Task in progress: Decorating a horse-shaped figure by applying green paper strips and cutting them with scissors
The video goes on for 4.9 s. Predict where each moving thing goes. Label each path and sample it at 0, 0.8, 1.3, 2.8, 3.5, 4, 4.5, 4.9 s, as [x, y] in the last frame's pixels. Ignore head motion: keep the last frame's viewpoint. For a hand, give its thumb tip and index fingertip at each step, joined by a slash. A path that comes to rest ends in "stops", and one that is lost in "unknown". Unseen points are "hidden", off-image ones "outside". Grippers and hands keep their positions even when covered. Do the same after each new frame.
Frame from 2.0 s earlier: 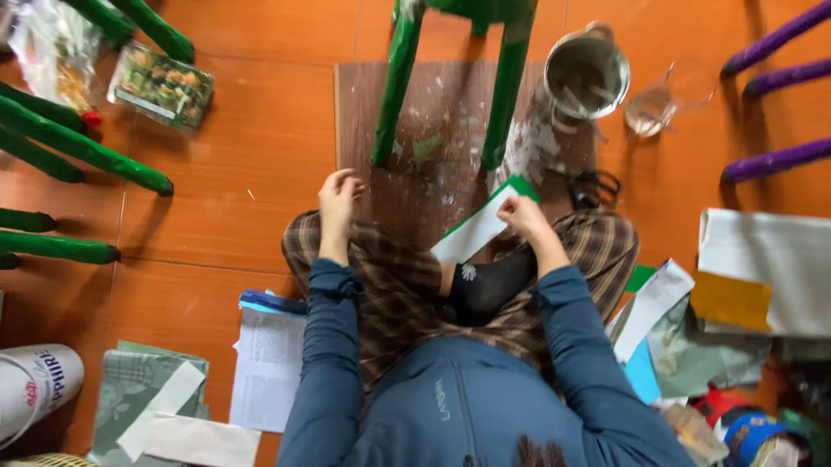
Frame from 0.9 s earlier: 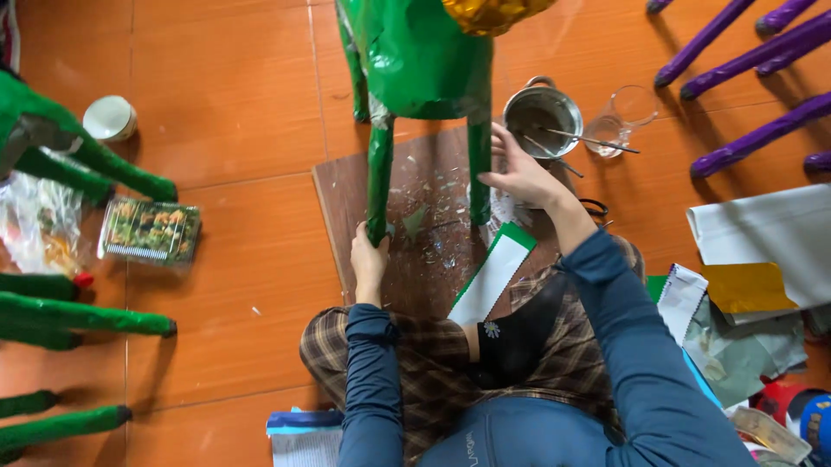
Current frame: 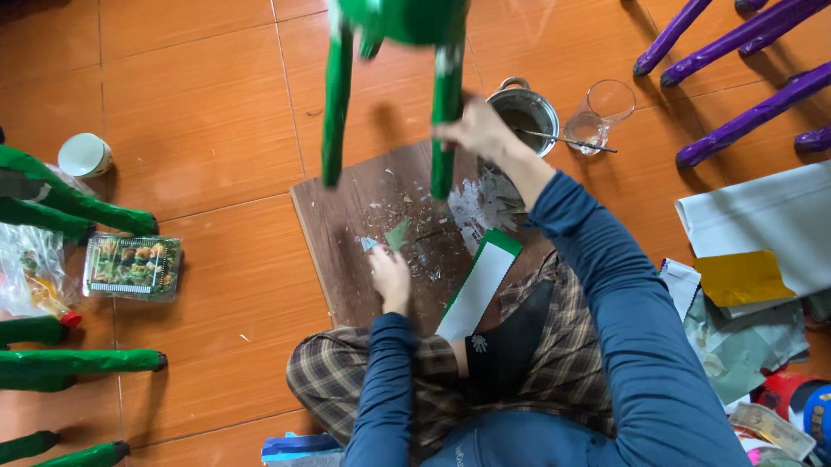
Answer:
green paper horse figure: [396, 32] [516, 5] [500, 16] outside [509, 9] [488, 50] stops
left hand: [396, 252]/[386, 247] [383, 262]/[372, 257] [381, 263]/[371, 258] [500, 20]/outside [503, 20]/outside [479, 75]/[454, 33] [459, 351]/[464, 346] [528, 417]/[519, 378]
right hand: [427, 131]/[434, 111] outside outside unknown

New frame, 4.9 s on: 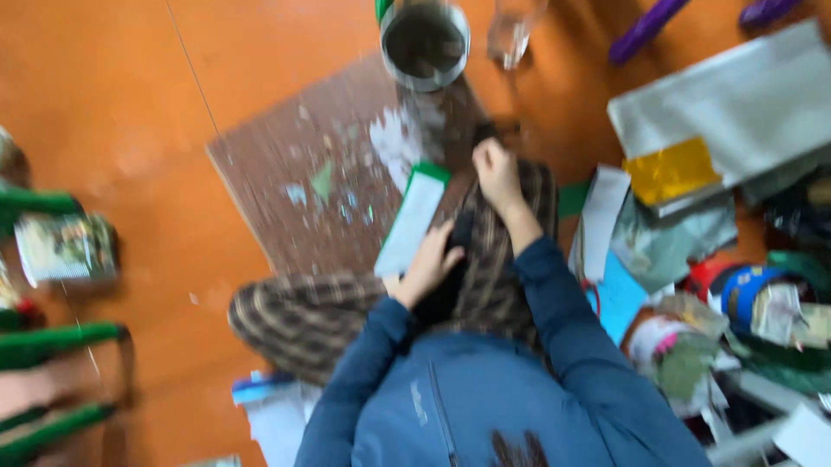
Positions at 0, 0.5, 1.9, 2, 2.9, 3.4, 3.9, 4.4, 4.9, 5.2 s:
stack of green and white paper strips: [413, 221] [434, 222] [403, 249] [406, 266] [402, 270] [409, 265] [426, 264] [647, 198] [625, 253] [615, 243]
glossy green paper piece: [573, 200] [573, 200] [573, 200] [573, 200] [590, 173] [418, 221] [438, 209] [418, 249] [408, 223] [408, 223]
left hand: [462, 250]/[453, 218] [419, 263]/[396, 247] [388, 234]/[397, 230] [394, 239]/[409, 232] [399, 251]/[397, 236] [387, 245]/[401, 239] [408, 247]/[415, 241] [417, 263]/[410, 230] [405, 253]/[392, 222] [402, 244]/[387, 225]
right hand: [477, 151]/[474, 155] [500, 165]/[502, 167] [422, 248]/[412, 233] [424, 273]/[413, 254] [612, 179]/[601, 178] [447, 270]/[427, 260] [432, 254]/[435, 257] [633, 214]/[665, 183] [634, 258]/[649, 229] [615, 298]/[623, 300]

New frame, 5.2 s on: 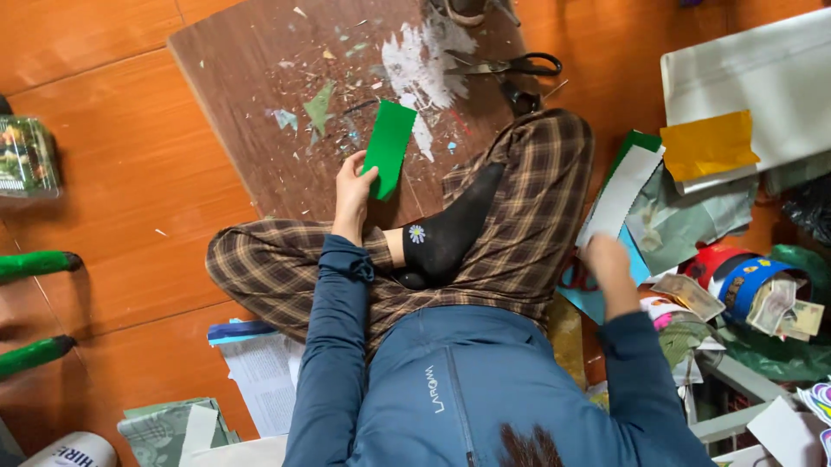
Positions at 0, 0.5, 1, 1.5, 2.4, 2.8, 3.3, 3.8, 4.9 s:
glossy green paper piece: [388, 148] [389, 144] [373, 120] [459, 129] [520, 188] [575, 185] stops
small green paper patch with white back: hidden hidden hidden hidden hidden [417, 165] [342, 156] [347, 157] [304, 150]
red-handled scissors: [575, 272] [573, 274] [526, 310] [434, 325] [519, 265] [462, 209] [405, 105] stops
thin glue brush: outside outside outside outside outside outside outside outside [372, 28]
left hand: [379, 168]/[364, 146] [379, 163]/[368, 152] [361, 146]/[350, 138] [438, 159]/[429, 130] [507, 201]/[505, 173] [413, 180]/[424, 164] [343, 174]/[338, 145] [344, 161]/[326, 137] [299, 156]/[294, 143]
right hand: [587, 242]/[594, 245] [569, 270]/[592, 258] [567, 254]/[540, 231] [458, 292]/[462, 247] [494, 258]/[496, 251] [448, 210]/[464, 179] [398, 51]/[401, 53] [424, 36]/[420, 5] [415, 58]/[400, 57]

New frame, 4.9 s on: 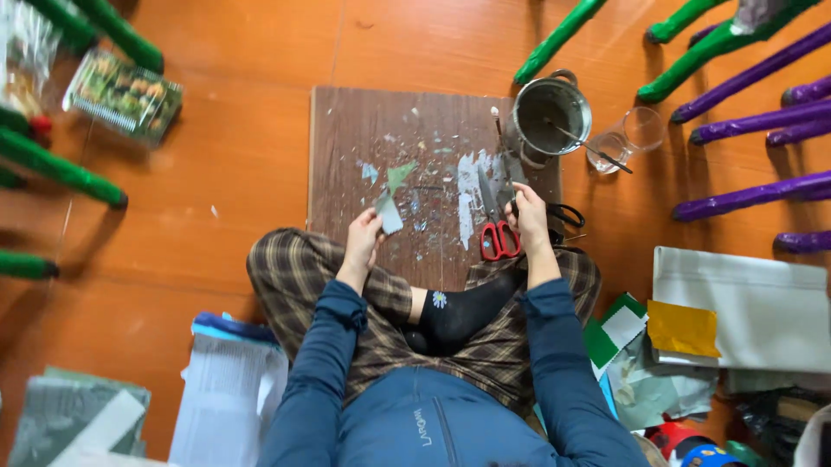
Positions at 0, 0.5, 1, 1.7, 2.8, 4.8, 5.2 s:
small green paper patch with white back: [388, 214] [398, 205] [388, 196] [393, 204] [393, 215] outside outside
thin glue brush: [504, 158] [413, 227] [399, 236] [410, 222] [537, 145] [528, 153] [528, 153]
left hand: [382, 217]/[382, 205] [392, 207]/[390, 192] [382, 205]/[377, 184] [389, 211]/[387, 194] [386, 221]/[385, 203] [391, 209]/[394, 192] [393, 208]/[395, 192]
right hand: [520, 191]/[507, 185] [449, 263]/[437, 245] [444, 272]/[432, 256] [449, 263]/[438, 244] [542, 182]/[550, 162] outside outside

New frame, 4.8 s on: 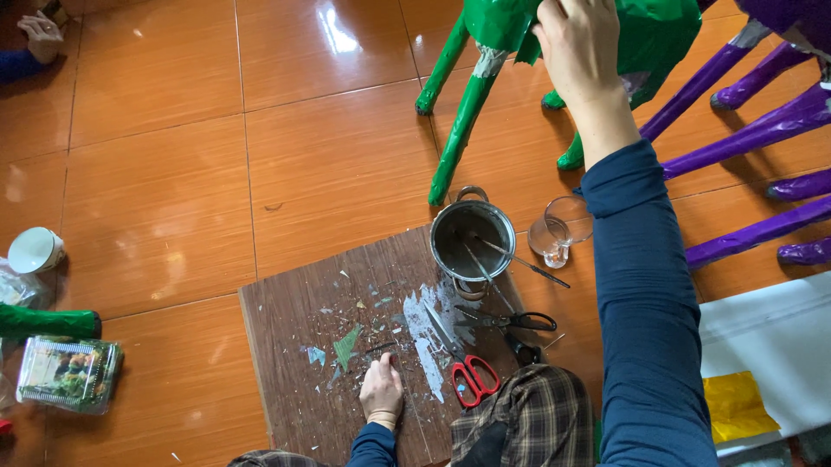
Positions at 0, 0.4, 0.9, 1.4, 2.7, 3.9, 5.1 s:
left hand: [388, 367]/[385, 350] [390, 366]/[386, 350] [391, 366]/[387, 350] [390, 368]/[387, 351] [392, 368]/[388, 353] [392, 366]/[390, 353] outside
right hand: [532, 16]/[543, 19] [530, 11]/[537, 4] [536, 49]/[531, 47] [528, 68]/[520, 56] [539, 58]/[563, 16] [546, 82]/[553, 57] [491, 315]/[496, 283]

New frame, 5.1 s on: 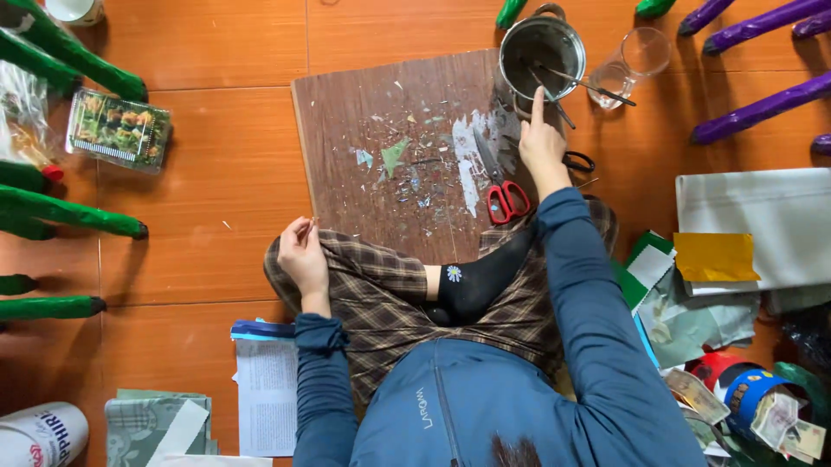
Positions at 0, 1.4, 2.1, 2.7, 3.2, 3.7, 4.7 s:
white zigzag-edged paper strip: hidden hidden [610, 302] [672, 311] [503, 282] [511, 284] [501, 266]
white zigzag-edged paper strip: hidden hidden hidden [629, 309] [629, 309] [613, 304] [574, 303]
left hand: [315, 229]/[308, 221] [421, 231]/[421, 221] [491, 283]/[487, 254] [491, 286]/[496, 254] [511, 282]/[521, 297] [537, 282]/[522, 278] [490, 250]/[505, 275]
right hand: [525, 122]/[540, 88] [549, 234]/[556, 204] [598, 338]/[626, 341] [643, 341]/[639, 338] [548, 326]/[540, 321] [587, 328]/[606, 333] [550, 314]/[584, 283]

